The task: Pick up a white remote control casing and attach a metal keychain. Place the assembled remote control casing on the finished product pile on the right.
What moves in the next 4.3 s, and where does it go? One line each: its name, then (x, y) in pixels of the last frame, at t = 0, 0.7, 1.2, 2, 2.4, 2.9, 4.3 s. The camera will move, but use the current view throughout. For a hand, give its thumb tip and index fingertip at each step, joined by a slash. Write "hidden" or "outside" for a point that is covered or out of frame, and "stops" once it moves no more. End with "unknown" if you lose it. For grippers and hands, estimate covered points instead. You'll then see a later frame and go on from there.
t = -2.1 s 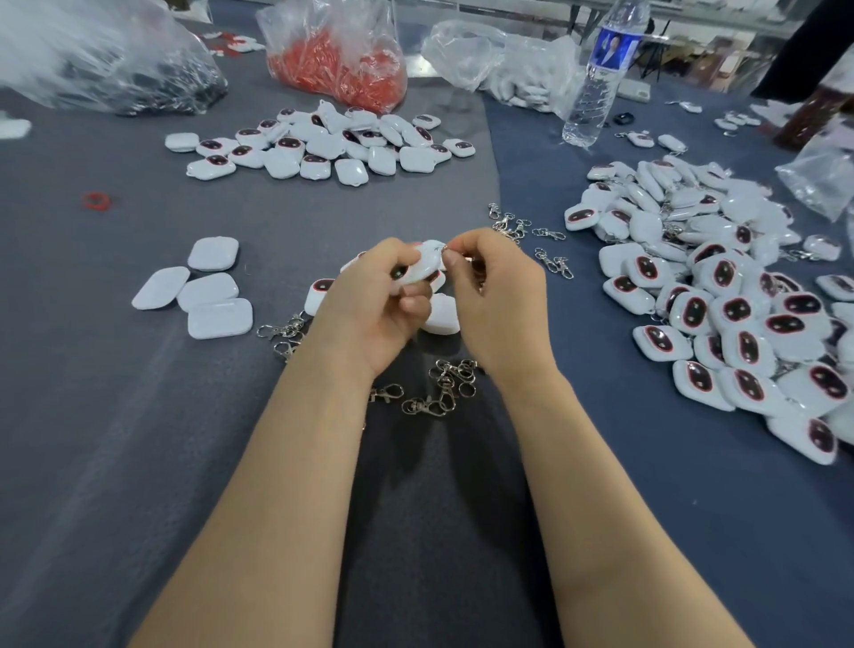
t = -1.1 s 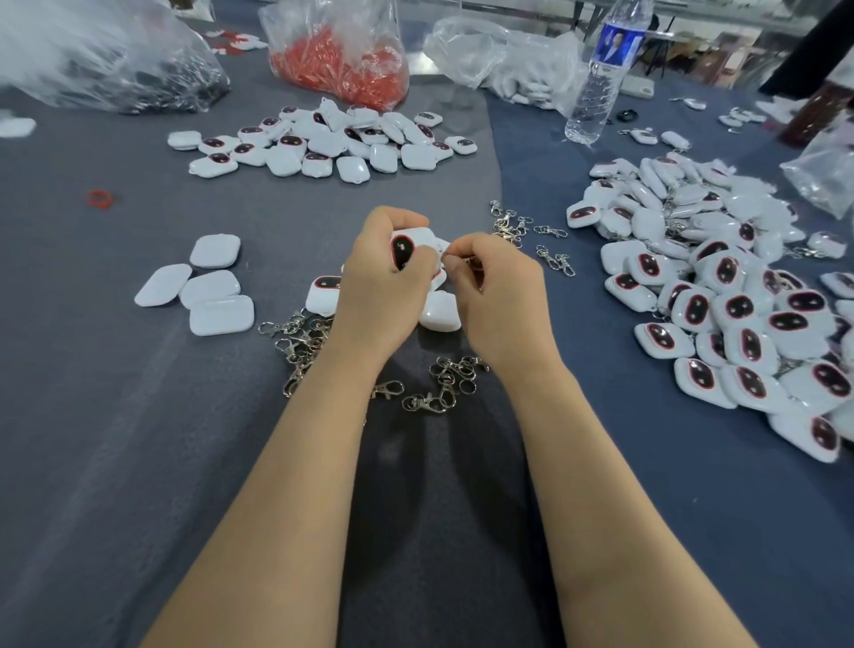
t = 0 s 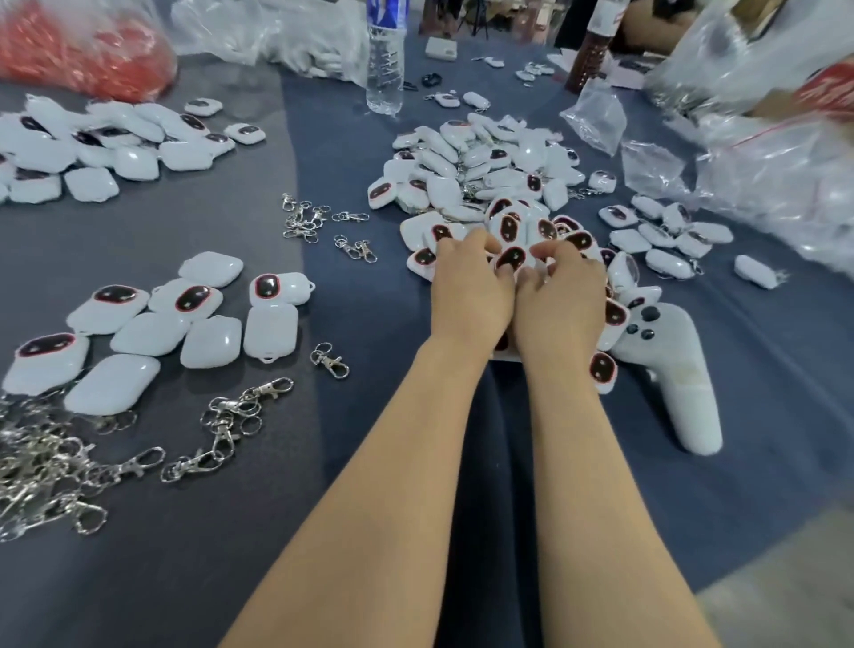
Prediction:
white remote casing with red-black button panel: (511, 263) (492, 296) stops
white remote casing with red-black button panel: (271, 331) (257, 312) (245, 295) (99, 271) (167, 268) (167, 274) (120, 267)
metal keychain clasp with ring: (266, 391) (266, 391) (266, 391) (243, 398) (220, 283) (235, 298) (191, 283)
left hand: (506, 256)/(501, 245) (268, 206)/(280, 198) (144, 258)/(151, 254) (81, 262)/(97, 266) (106, 243)/(148, 258) (153, 267)/(163, 259) (167, 262)/(176, 264)
right hand: (538, 264)/(541, 243) (297, 272)/(318, 261) (219, 266)/(234, 270) (215, 387)/(213, 394) (221, 263)/(213, 263) (233, 268)/(214, 261) (204, 265)/(187, 266)

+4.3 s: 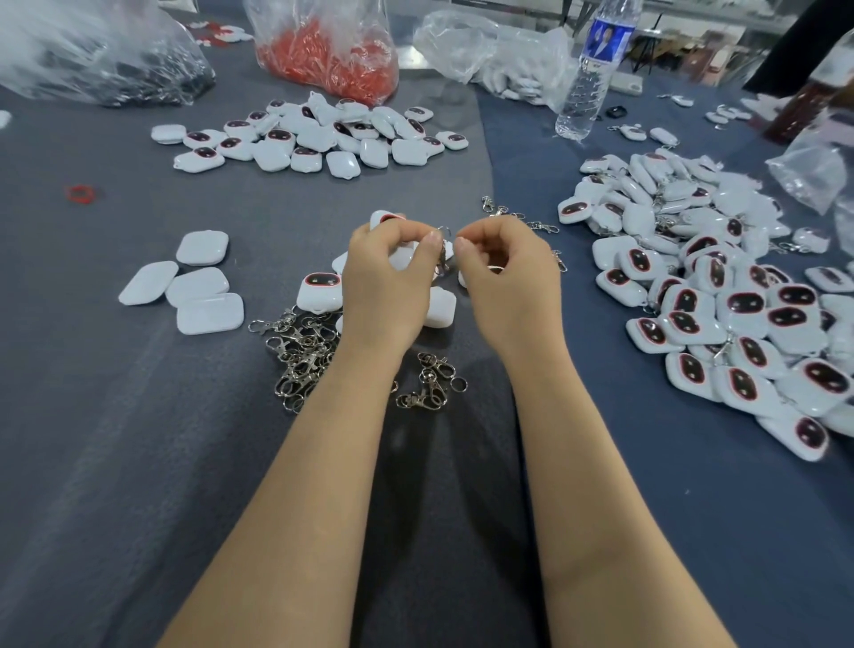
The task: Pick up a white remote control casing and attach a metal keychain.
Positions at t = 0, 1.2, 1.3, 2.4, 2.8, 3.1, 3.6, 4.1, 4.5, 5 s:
white remote casing with red-black button panel: (391, 231) (399, 238) (401, 237) (407, 238) (401, 248) (403, 226) (408, 243) (404, 250) stops
metal keychain clasp with ring: (442, 254) (441, 262) (441, 262) (446, 269) (449, 270) (437, 286) (435, 280) stops
left hand: (435, 233)/(442, 236) (425, 254)/(427, 257) (424, 253)/(429, 256) (433, 251)/(435, 254) (410, 237)/(425, 216) (393, 217)/(379, 185) (418, 231)/(405, 211) (418, 245)/(405, 231) stops
right hand: (463, 242)/(456, 240) (446, 262)/(444, 258) (444, 261)/(447, 257) (446, 256)/(450, 259) (460, 259)/(460, 263) (447, 270)/(446, 271) (450, 272)/(449, 273) (444, 274)/(448, 279) (448, 278)/(450, 280) (440, 280)/(450, 286)

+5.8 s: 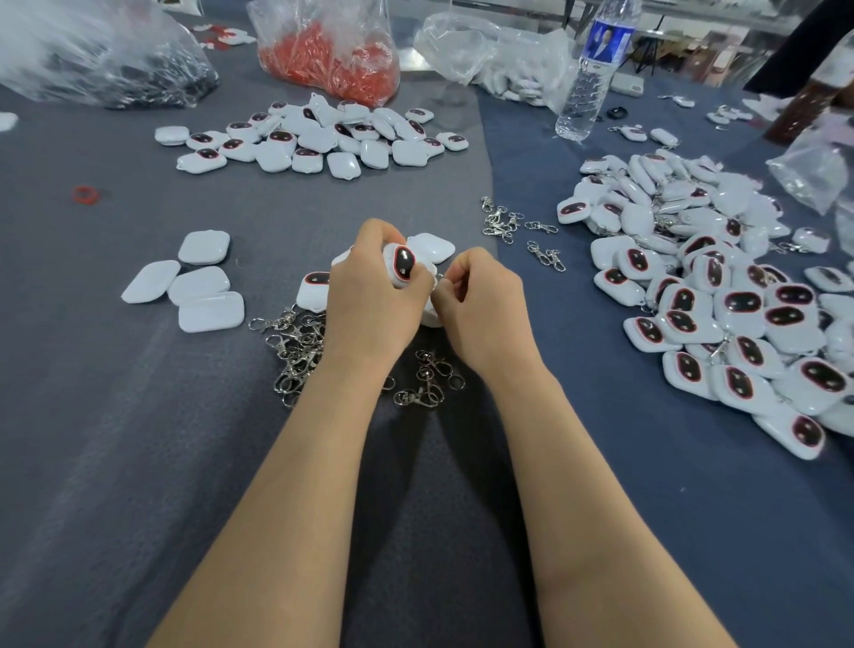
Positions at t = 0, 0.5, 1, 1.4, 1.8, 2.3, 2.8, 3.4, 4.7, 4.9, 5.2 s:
white remote casing with red-black button panel: (402, 265) (404, 265) (398, 261) (406, 274) (406, 271) (402, 271) (414, 261) (414, 268) (410, 240) (411, 244) (425, 231)
metal keychain clasp with ring: (439, 278) (441, 279) (442, 274) (443, 271) (434, 271) (426, 275) (435, 289) (440, 279) (445, 252) (438, 249) (444, 261)
left hand: (416, 263)/(405, 244) (416, 261)/(407, 243) (407, 258)/(393, 244) (427, 266)/(439, 266) (425, 263)/(425, 267) (414, 259)/(416, 265) (415, 251)/(428, 215) (418, 265)/(425, 225) (412, 237)/(412, 233) (408, 235)/(413, 237) (432, 236)/(426, 213)
right hand: (441, 282)/(449, 285) (438, 279)/(450, 285) (453, 278)/(453, 277) (449, 266)/(451, 267) (439, 272)/(442, 266) (433, 274)/(437, 276) (449, 275)/(449, 273) (439, 282)/(446, 281) (445, 256)/(443, 238) (447, 242)/(441, 237) (454, 261)/(444, 274)

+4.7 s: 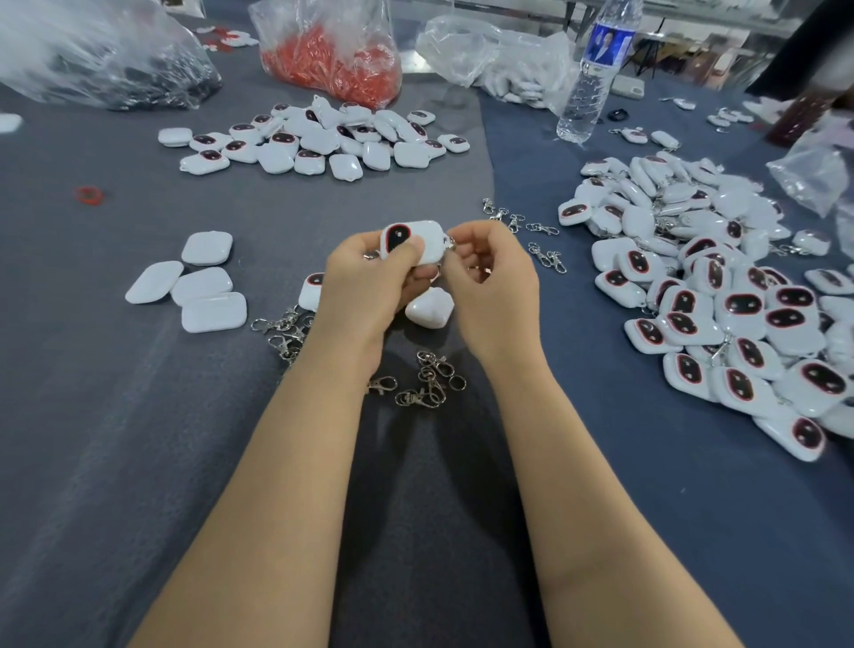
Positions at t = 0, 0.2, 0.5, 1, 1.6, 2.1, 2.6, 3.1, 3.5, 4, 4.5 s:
white remote casing with red-black button panel: (412, 242) (413, 246) (427, 233) (417, 237) (424, 227) (413, 242) (440, 228) (412, 240) (410, 221) (529, 237) (703, 302)
metal keychain clasp with ring: (447, 254) (440, 251) (446, 262) (446, 230) (444, 254) (442, 236) (450, 251) (444, 235) (448, 242) hidden hidden
left hand: (414, 238)/(414, 235) (410, 236)/(415, 238) (434, 238)/(428, 215) (412, 226)/(428, 231) (433, 234)/(426, 209) (410, 231)/(423, 235) (445, 233)/(449, 205) (409, 233)/(422, 233) (420, 224)/(420, 206) (534, 238)/(507, 215) (700, 296)/(674, 288)
right hand: (446, 257)/(445, 240) (449, 244)/(442, 239) (456, 263)/(446, 276) (447, 233)/(444, 228) (453, 255)/(442, 264) (451, 242)/(440, 244) (456, 254)/(450, 267) (451, 241)/(443, 239) (452, 249)/(443, 257) (547, 239)/(529, 229) (726, 302)/(730, 293)

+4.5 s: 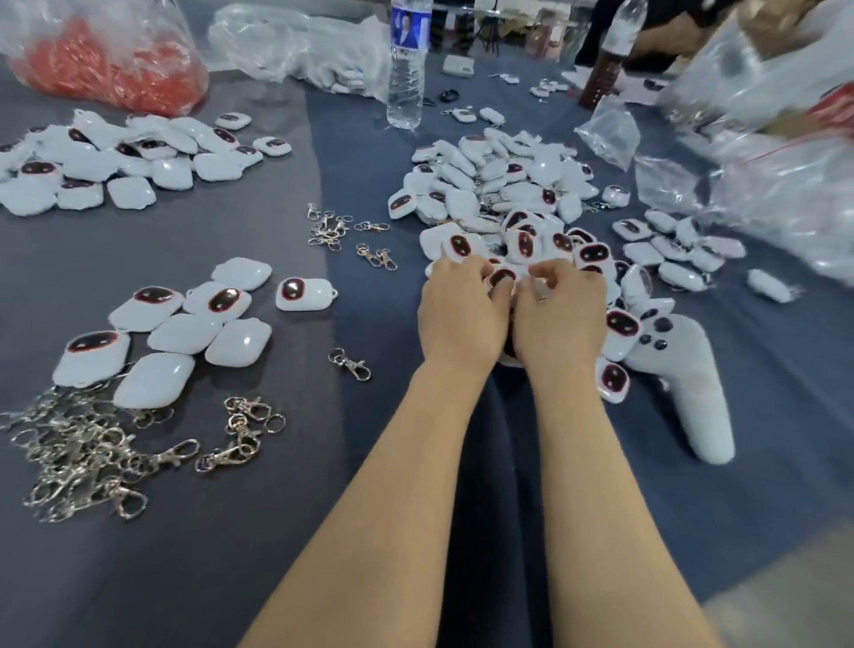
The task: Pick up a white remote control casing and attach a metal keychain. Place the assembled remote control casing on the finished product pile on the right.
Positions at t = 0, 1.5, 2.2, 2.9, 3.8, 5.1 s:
white remote casing with red-black button panel: (503, 281) (480, 318) stops
white remote casing with red-black button panel: (306, 294) (235, 257) (165, 286) (217, 306) (218, 301) (218, 297)
metal keychain clasp with ring: (247, 408) (247, 408) (213, 323) (224, 285) stops
left hand: (510, 272)/(491, 267) (201, 244)/(195, 248) (165, 272)/(128, 258) (233, 283)/(235, 295) (219, 279)/(222, 285) (219, 279)/(225, 278)
right hand: (533, 273)/(538, 263) (247, 267)/(249, 254) (223, 293)/(221, 305) (254, 278)/(226, 249) (242, 272)/(232, 275) (245, 275)/(238, 286)

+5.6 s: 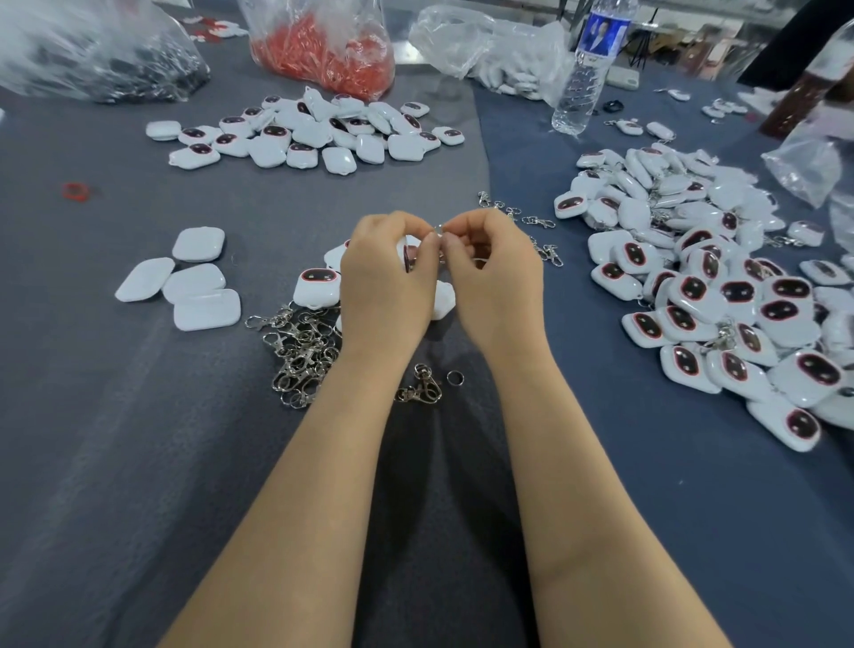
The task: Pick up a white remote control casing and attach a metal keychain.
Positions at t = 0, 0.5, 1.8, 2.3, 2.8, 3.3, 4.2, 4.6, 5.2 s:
white remote casing with red-black button panel: (410, 254) (417, 257) (412, 255) (417, 277) (416, 252) (418, 256) (412, 245) (418, 237) (382, 238)
metal keychain clasp with ring: (439, 234) (442, 234) (434, 247) (437, 264) (447, 261) (445, 263) (439, 271) (446, 253) (433, 350)
left hand: (430, 232)/(431, 239) (436, 232)/(435, 239) (417, 238)/(421, 246) (388, 196)/(393, 238) (424, 255)/(425, 227) (421, 256)/(423, 227) (422, 245)/(422, 220) (422, 239)/(434, 217) (392, 237)/(382, 214)
right hand: (451, 238)/(444, 233) (457, 237)/(448, 228) (436, 253)/(438, 250) (453, 261)/(449, 254) (462, 265)/(456, 262) (455, 271)/(450, 270) (451, 251)/(445, 241) (452, 228)/(433, 217) (416, 329)/(441, 325)

